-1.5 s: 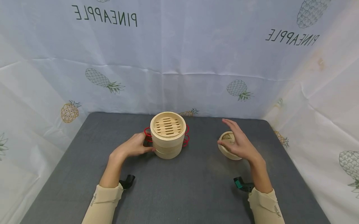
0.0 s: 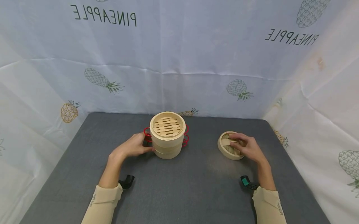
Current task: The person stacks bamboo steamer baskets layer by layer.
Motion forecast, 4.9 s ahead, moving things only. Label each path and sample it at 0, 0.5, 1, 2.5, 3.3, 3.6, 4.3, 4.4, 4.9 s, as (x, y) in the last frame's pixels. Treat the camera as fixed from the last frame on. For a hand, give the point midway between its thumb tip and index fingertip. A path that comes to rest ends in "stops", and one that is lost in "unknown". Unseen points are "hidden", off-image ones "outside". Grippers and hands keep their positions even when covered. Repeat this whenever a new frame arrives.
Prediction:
woven bamboo steamer lid: (232, 145) (232, 144) (232, 145) (229, 142) (222, 132) (221, 131) (217, 125) (217, 124) (212, 122)
right hand: (231, 141) (234, 143) (235, 142) (234, 139) (227, 129) (226, 127) (223, 121) (222, 120) (218, 119)

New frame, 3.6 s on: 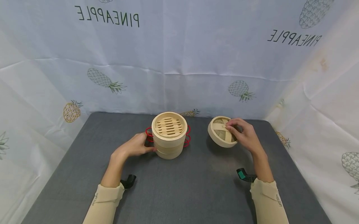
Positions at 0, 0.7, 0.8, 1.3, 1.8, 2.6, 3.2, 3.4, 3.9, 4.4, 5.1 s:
woven bamboo steamer lid: (223, 131) (219, 125) (219, 125) (214, 123) (209, 121) (202, 118) (197, 118) (195, 118) (190, 118) (186, 119) (179, 117)
right hand: (228, 128) (225, 122) (224, 121) (220, 119) (215, 117) (207, 114) (201, 114) (199, 114) (194, 115) (189, 115) (182, 113)

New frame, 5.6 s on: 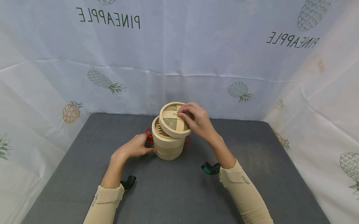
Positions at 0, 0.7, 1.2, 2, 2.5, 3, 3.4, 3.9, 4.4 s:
woven bamboo steamer lid: (176, 119) (172, 120) (170, 121) stops
right hand: (178, 115) (174, 116) (172, 117) (170, 119) stops

